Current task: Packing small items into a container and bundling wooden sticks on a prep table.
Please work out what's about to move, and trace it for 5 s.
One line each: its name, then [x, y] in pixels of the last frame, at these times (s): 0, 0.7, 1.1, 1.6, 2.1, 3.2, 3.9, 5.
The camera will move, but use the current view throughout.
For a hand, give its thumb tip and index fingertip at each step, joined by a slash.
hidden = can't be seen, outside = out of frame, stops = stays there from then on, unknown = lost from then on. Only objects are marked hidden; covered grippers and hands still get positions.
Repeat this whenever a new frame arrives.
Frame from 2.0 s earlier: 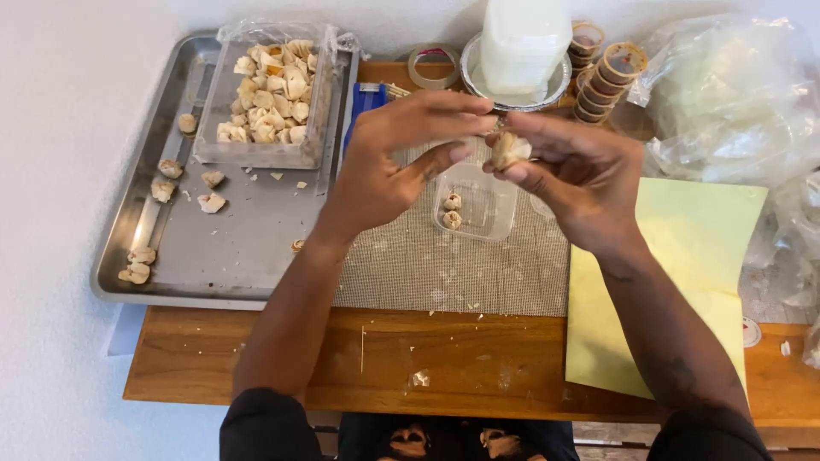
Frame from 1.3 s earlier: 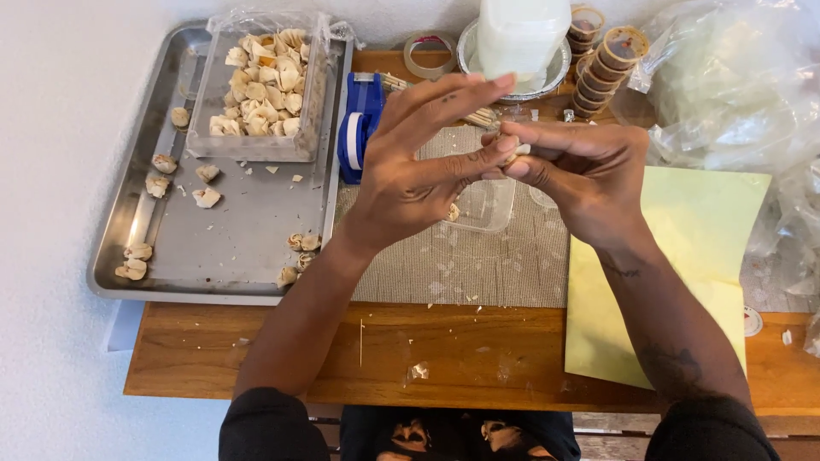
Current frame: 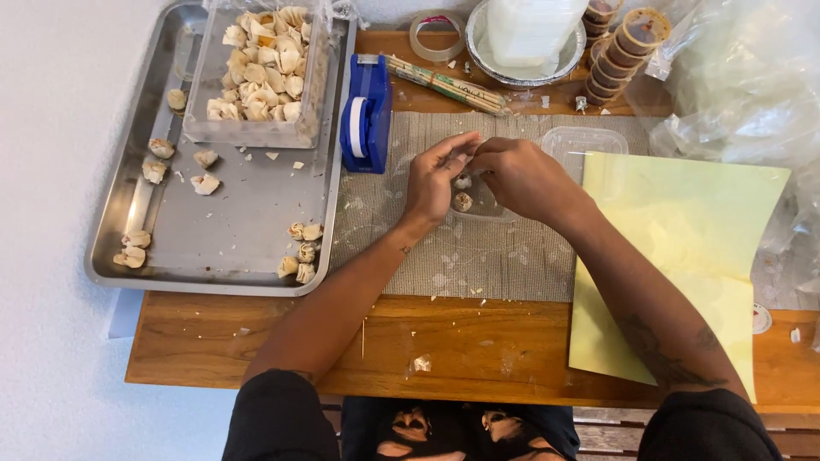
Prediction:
left hand: [461, 156]/[479, 131] [446, 152]/[466, 123] [446, 154]/[464, 124] [450, 150]/[450, 119] [496, 186]/[492, 112] [442, 189]/[452, 152] [473, 244]/[479, 115] [476, 242]/[469, 202]
right hand: [480, 177]/[470, 172] [487, 175]/[482, 169] [478, 204]/[476, 202] [498, 126]/[489, 132] [538, 160]/[544, 69] [494, 171]/[485, 134] [492, 238]/[493, 131] [491, 241]/[496, 217]

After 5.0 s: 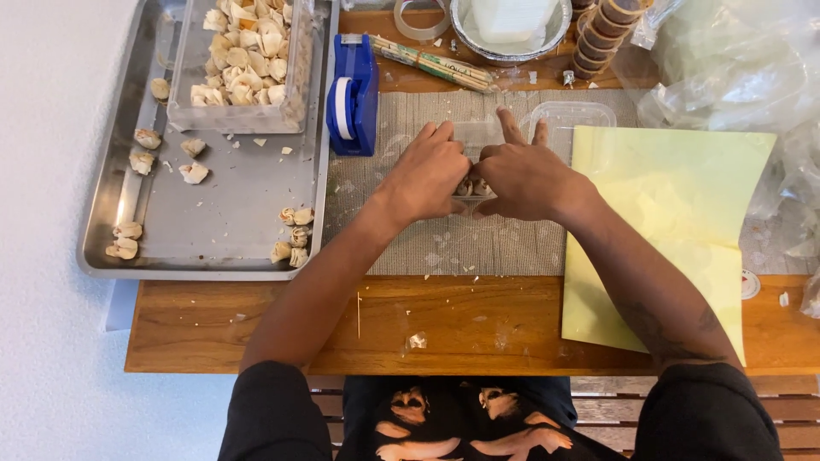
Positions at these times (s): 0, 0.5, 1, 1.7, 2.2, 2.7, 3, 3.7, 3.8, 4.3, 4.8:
small clear plastic container: [474, 164] [477, 232] stops
small lidded cup of brown sauce: [624, 6] [622, 2] outside [462, 123] [448, 138] [452, 146] [453, 154] stops
blue tape dispenser: [352, 96] [352, 96] [352, 96] [352, 96] [352, 96] [352, 96] [352, 96] [359, 94] [372, 108] [385, 149] [387, 150]
left hand: [467, 217]/[460, 178] [468, 101]/[452, 75] [450, 134]/[466, 131] [423, 123]/[431, 98] [427, 135]/[435, 119] [426, 140]/[440, 123] [425, 141]/[445, 131] [374, 125]/[346, 79] [389, 142]/[363, 100] [408, 177]/[370, 125] [407, 187]/[377, 135]
right hand: [482, 216]/[486, 192] [581, 12]/[619, 7] [612, 8]/outside [466, 144]/[459, 86] [476, 145]/[464, 90] [476, 142]/[460, 129] [484, 136]/[460, 119] [489, 131]/[465, 116] [485, 123]/[468, 108] [396, 113]/[398, 127] [380, 86]/[384, 89]

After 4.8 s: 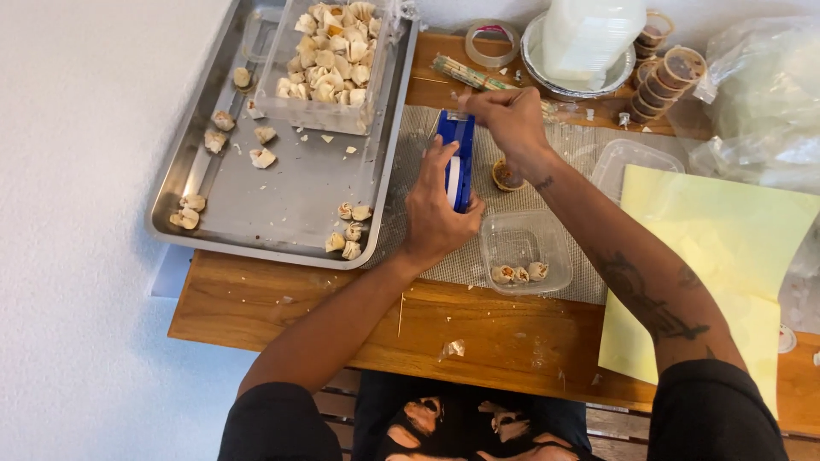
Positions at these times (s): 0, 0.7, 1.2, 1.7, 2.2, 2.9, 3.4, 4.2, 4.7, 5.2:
small lidded cup of brown sauce: [507, 175] [507, 175] [507, 175] [513, 170] [536, 156] [512, 152] stops
blue tape dispenser: [452, 161] [452, 161] [454, 159] [451, 141] [451, 133] stops
left hand: [471, 198]/[455, 145] [471, 195]/[461, 153] [475, 186]/[463, 148] [480, 182]/[432, 126] [546, 170]/[530, 114] [499, 135]/[518, 128] [510, 137]/[525, 135] [517, 140]/[520, 139] stops
right hand: [458, 102]/[460, 105] [455, 106]/[457, 101] [508, 94]/[505, 95] [514, 198]/[527, 115] [528, 166]/[598, 115] [516, 170]/[536, 126] [514, 174]/[531, 126] [534, 160]/[541, 133] [546, 154]/[531, 141] [542, 150]/[536, 138]

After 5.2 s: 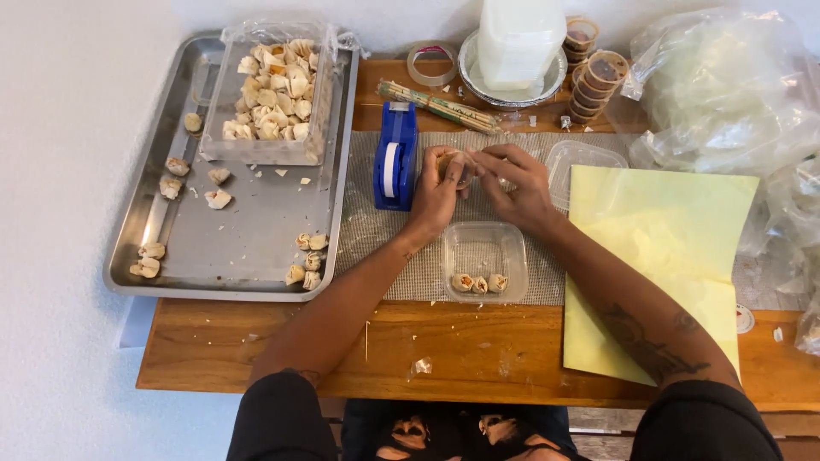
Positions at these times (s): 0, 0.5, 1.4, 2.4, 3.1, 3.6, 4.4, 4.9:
small lidded cup of brown sauce: [455, 168] [465, 172] [468, 179] [467, 175] [468, 176] [463, 176] [516, 218] [521, 207]
left hand: [460, 156]/[458, 155] [469, 162]/[467, 161] [467, 166]/[468, 161] [471, 167]/[473, 150] [464, 164]/[466, 155] [454, 161]/[451, 148] [498, 269]/[473, 180] [481, 334]/[464, 185]
right hand: [478, 164]/[469, 154] [480, 159]/[475, 160] [479, 166]/[475, 164] [480, 163]/[481, 164] [481, 162]/[481, 155] [481, 165]/[475, 148] [503, 185]/[505, 176] [507, 181]/[510, 175]

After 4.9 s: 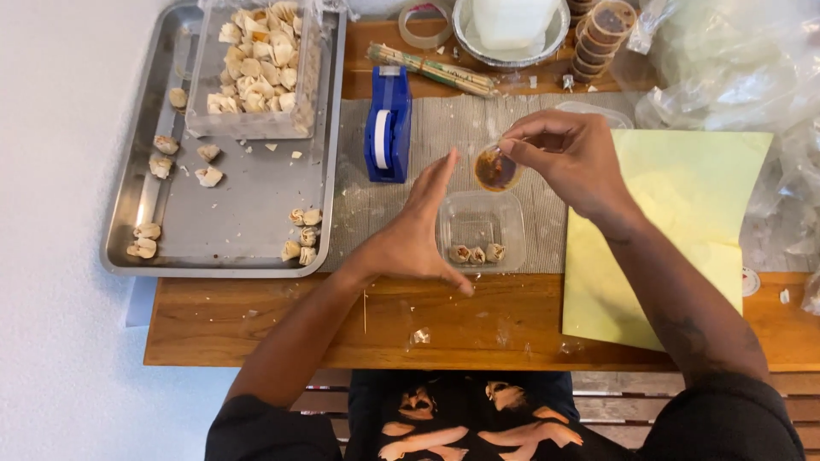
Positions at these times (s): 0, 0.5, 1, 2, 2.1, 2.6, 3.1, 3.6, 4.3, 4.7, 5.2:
small clear plastic container: [482, 232] [497, 218] [466, 190] [466, 193] [468, 193] [467, 195] [468, 203] [464, 211] [474, 214] [472, 211] [473, 203]
clear plastic lid: [602, 117] [602, 117] [602, 117] [498, 164] [480, 174] [463, 188] [519, 148] [502, 159] [487, 171] [473, 209] [472, 196]
small lidded cup of brown sauce: [496, 168] [489, 193] [452, 177] stops
left hand: [472, 304]/[453, 152] [494, 283]/[452, 148] [493, 232]/[430, 144] [427, 185]/[425, 144] [428, 188]/[425, 140] [453, 213]/[431, 150] [475, 252]/[435, 150] [476, 261]/[430, 152] [471, 264]/[444, 149] [457, 252]/[440, 145] [474, 247]/[448, 155]
right hand: [497, 146]/[499, 139] [499, 184]/[489, 178] [503, 150]/[487, 140] [492, 203]/[506, 141] [486, 225]/[508, 168] [476, 239]/[474, 159] [504, 204]/[544, 130] [500, 214]/[528, 131] [490, 224]/[513, 139] [501, 251]/[477, 186] [496, 204]/[495, 172]

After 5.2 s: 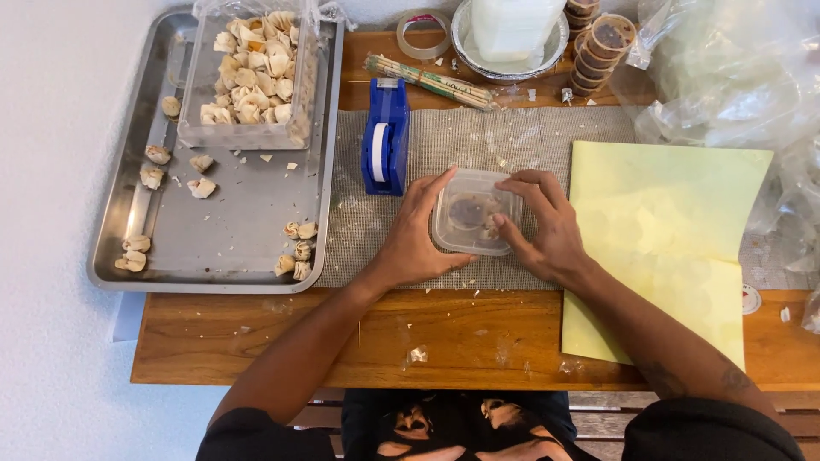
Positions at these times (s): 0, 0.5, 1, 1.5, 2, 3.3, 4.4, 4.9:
small clear plastic container: [475, 215] [478, 204] [479, 241] [473, 225] [462, 216] [463, 218] [472, 204] [484, 201]
clear plastic lid: [477, 211] [480, 200] [479, 239] [473, 223] [462, 213] [463, 215] [474, 198] [483, 197]
left hand: [477, 262]/[451, 168] [476, 253]/[444, 176] [456, 225]/[463, 178] [460, 221]/[452, 188] [449, 206]/[440, 183] [450, 209]/[449, 185] [478, 245]/[465, 192] [464, 227]/[453, 174]
right hand: [500, 218]/[499, 185] [521, 186]/[508, 192] [507, 201]/[487, 201] [523, 187]/[491, 181] [493, 210]/[477, 168] [483, 260]/[471, 201] [496, 225]/[481, 197] [519, 183]/[489, 193]

